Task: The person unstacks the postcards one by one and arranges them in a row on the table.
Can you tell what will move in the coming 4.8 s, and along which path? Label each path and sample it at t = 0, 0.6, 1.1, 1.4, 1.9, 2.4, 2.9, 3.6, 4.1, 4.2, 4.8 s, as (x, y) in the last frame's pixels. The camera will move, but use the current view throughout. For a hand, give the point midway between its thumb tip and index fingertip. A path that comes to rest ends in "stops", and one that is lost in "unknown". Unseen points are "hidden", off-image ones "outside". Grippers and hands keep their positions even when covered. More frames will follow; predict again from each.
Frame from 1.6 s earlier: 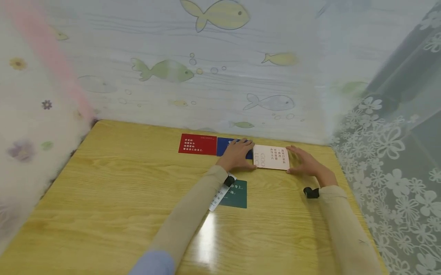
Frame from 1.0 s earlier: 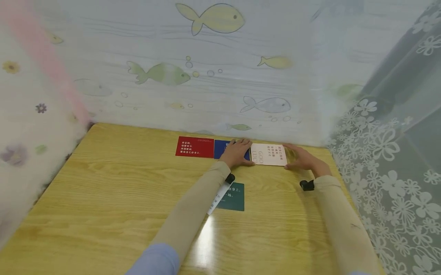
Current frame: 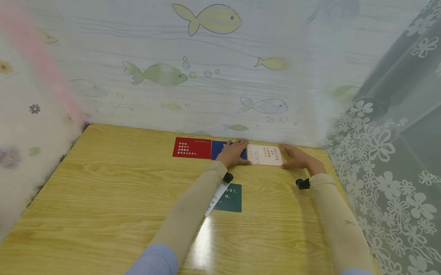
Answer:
white postcard: (216, 199) (216, 199) (216, 199) (216, 199) (205, 194) (198, 206) (191, 208) (189, 207) stops
dark green postcard: (229, 198) (229, 198) (229, 198) (229, 198) (224, 202) (221, 212) (208, 230) (203, 232) stops
right hand: (278, 155) (274, 160) (245, 179) (230, 190) (225, 203) (217, 199) (208, 211) (207, 201) (205, 201) stops

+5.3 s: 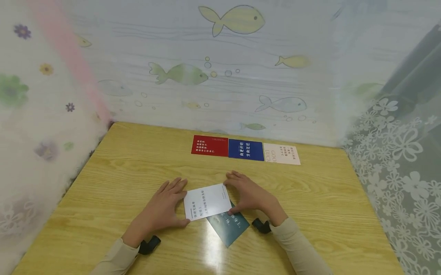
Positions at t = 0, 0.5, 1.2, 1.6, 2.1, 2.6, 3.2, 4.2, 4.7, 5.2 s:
white postcard: (207, 202) (207, 201) (207, 202) (207, 199) (204, 195) (194, 189) (184, 174) (179, 155) (178, 148) (176, 145)
left hand: (187, 207) (186, 205) (186, 204) (186, 201) (182, 197) (171, 189) (163, 174) (160, 155) (161, 147) (159, 145)
right hand: (225, 199) (224, 198) (224, 199) (225, 195) (223, 193) (214, 189) (202, 174) (195, 155) (194, 149) (191, 146)

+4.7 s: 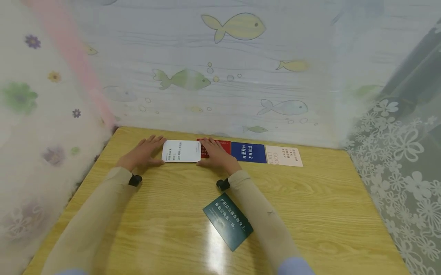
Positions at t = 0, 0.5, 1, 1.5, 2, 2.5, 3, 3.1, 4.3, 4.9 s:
dark green postcard: (228, 222) (228, 222) (228, 222) (228, 222) (228, 222) (228, 222) (228, 222) (228, 222) (237, 228) (237, 227)
left hand: (164, 150) (163, 148) (160, 146) (160, 145) (160, 145) (165, 143) (186, 163) (194, 173) (215, 232) (212, 223)
right hand: (197, 152) (195, 149) (192, 148) (190, 147) (191, 147) (192, 149) (207, 162) (212, 171) (241, 236) (255, 227)

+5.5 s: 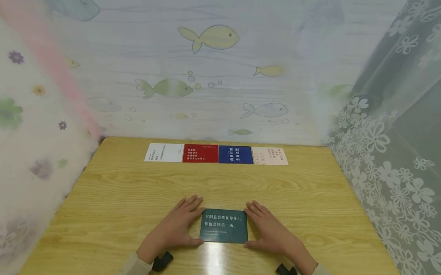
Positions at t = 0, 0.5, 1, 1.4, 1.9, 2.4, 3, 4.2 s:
dark green postcard: (224, 226) (224, 225) (225, 227) (226, 227) (225, 224) (224, 222) (227, 217) (253, 197)
left hand: (203, 225) (203, 225) (203, 224) (203, 226) (203, 224) (201, 221) (205, 214) (232, 195)
right hand: (242, 226) (241, 227) (244, 230) (245, 229) (244, 224) (243, 222) (246, 216) (269, 199)

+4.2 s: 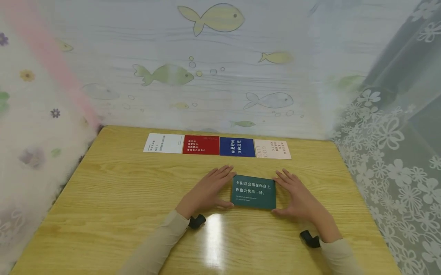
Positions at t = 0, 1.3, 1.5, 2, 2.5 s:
dark green postcard: (254, 192) (289, 167) (292, 165) (299, 158) (303, 155)
left hand: (233, 189) (271, 164) unknown
right hand: (270, 195) (304, 169) (306, 166) (313, 160) (315, 158)

